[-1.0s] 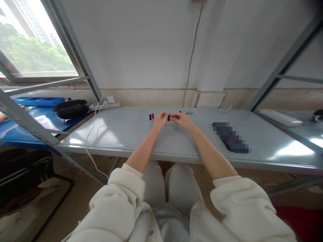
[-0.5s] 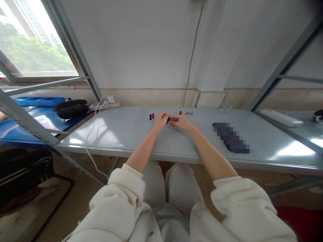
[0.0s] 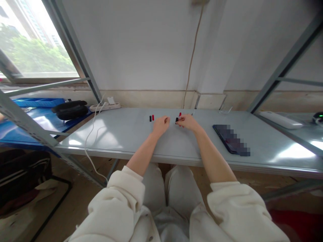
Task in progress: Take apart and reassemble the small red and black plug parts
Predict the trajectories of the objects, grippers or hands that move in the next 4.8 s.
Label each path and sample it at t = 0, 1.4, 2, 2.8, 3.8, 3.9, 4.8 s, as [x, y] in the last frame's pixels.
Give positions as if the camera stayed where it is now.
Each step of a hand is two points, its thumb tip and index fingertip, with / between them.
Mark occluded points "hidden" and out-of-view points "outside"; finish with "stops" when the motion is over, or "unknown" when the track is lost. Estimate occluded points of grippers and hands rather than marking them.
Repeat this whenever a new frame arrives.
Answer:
small red plug: [153, 118] [153, 118] [153, 118] [153, 117] [170, 115] [170, 115] [165, 113]
left hand: [169, 118]/[169, 122] [172, 122]/[171, 126] [173, 125]/[173, 128] [159, 122]/[152, 111] [167, 114]/[167, 114] [168, 113]/[168, 114] [161, 109]/[162, 112]
right hand: [176, 123]/[178, 125] [180, 121]/[181, 122] [184, 123]/[186, 123] [182, 124]/[187, 122] [175, 112]/[176, 123] [174, 112]/[176, 122] [173, 116]/[173, 116]

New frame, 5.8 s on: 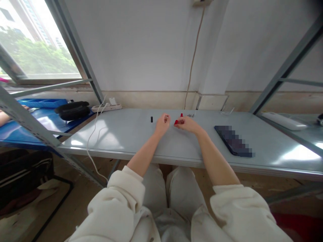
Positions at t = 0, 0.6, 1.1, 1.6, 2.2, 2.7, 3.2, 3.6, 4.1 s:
small black plug: [152, 120] [152, 120] [152, 120] [154, 117] [156, 114] [168, 114] stops
left hand: [171, 117]/[171, 118] [174, 124]/[175, 124] [166, 117]/[163, 108] unknown
right hand: [175, 125]/[178, 127] [182, 125]/[184, 126] [184, 126]/[186, 126] [185, 125]/[188, 127] [186, 126]/[190, 125] [175, 116]/[176, 119] [174, 117]/[174, 121] [174, 117]/[173, 118] [182, 124]/[182, 124]

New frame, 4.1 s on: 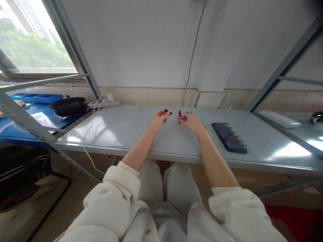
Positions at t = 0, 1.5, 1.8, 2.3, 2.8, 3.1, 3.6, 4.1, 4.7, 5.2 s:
small black plug: [168, 112] [176, 122] [177, 118] [176, 115] [177, 116] [176, 116] [180, 118] [180, 117] [178, 116] [174, 119]
left hand: [170, 112]/[170, 114] [177, 122]/[177, 121] [178, 118]/[178, 117] [177, 116]/[177, 115] [178, 117]/[179, 114] [179, 118]/[178, 114] [179, 119]/[181, 114] [175, 120]/[182, 114] [179, 120]/[178, 115] [179, 123]/[178, 120]
right hand: [179, 121]/[179, 121] [186, 126]/[186, 125] [183, 126]/[181, 124] [180, 126]/[178, 125] [179, 128]/[179, 127] [179, 128]/[180, 127] [179, 122]/[181, 123] [179, 121]/[181, 122] [178, 123]/[180, 123] [177, 125]/[178, 125]

